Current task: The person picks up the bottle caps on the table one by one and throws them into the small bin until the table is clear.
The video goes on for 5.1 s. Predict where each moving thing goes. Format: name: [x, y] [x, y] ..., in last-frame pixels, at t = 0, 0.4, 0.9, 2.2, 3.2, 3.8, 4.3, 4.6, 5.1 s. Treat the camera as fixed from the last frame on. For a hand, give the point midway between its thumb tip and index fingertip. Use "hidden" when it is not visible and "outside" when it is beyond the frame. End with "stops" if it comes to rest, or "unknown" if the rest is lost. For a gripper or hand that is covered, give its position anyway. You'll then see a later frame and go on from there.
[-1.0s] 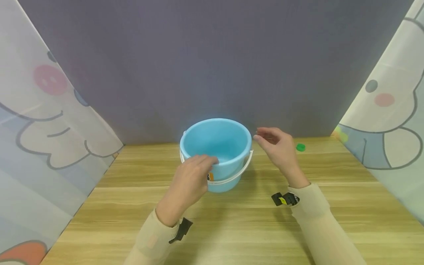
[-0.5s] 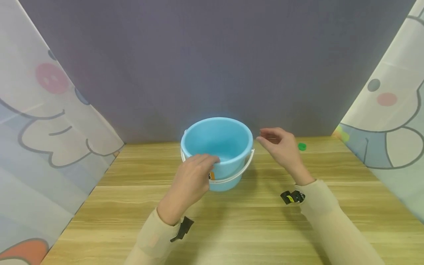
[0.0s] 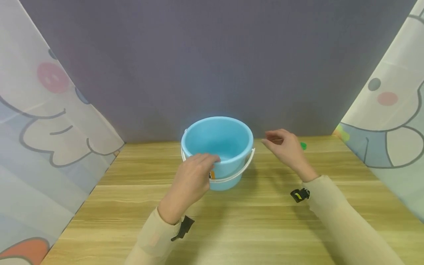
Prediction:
right hand: [267, 138] [271, 136] [279, 138] [286, 140] [287, 149] [287, 153] [283, 151] [280, 150] [277, 150]

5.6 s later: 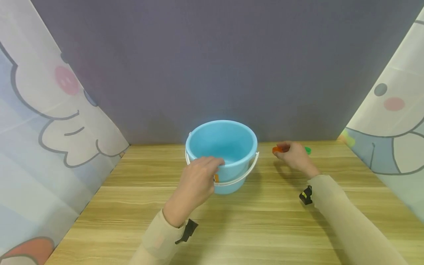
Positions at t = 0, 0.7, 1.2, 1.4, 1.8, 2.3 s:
orange bottle cap: [277, 150] [271, 149] [269, 149] [268, 148] [267, 147] [267, 145]
right hand: [279, 151] [273, 150] [271, 150] [270, 150] [270, 147] [269, 146]

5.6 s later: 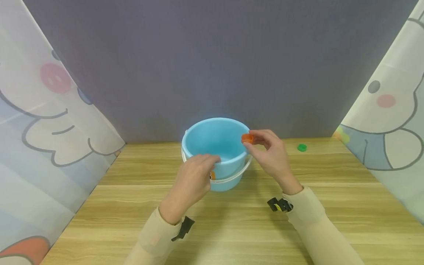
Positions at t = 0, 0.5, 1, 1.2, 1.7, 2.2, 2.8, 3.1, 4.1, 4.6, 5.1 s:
right hand: [248, 140] [249, 140] [249, 140] [249, 140] [252, 139] [262, 133] [268, 131] [269, 136] [280, 142] [288, 139] [294, 138]

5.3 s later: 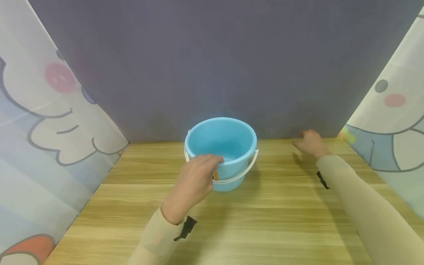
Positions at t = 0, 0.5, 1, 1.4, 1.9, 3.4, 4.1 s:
green bottle cap: hidden hidden [304, 145] [306, 146] [303, 146] [296, 150] [294, 150]
right hand: [301, 138] [306, 146] [311, 152] [314, 153] [309, 152] [301, 150] [297, 151]

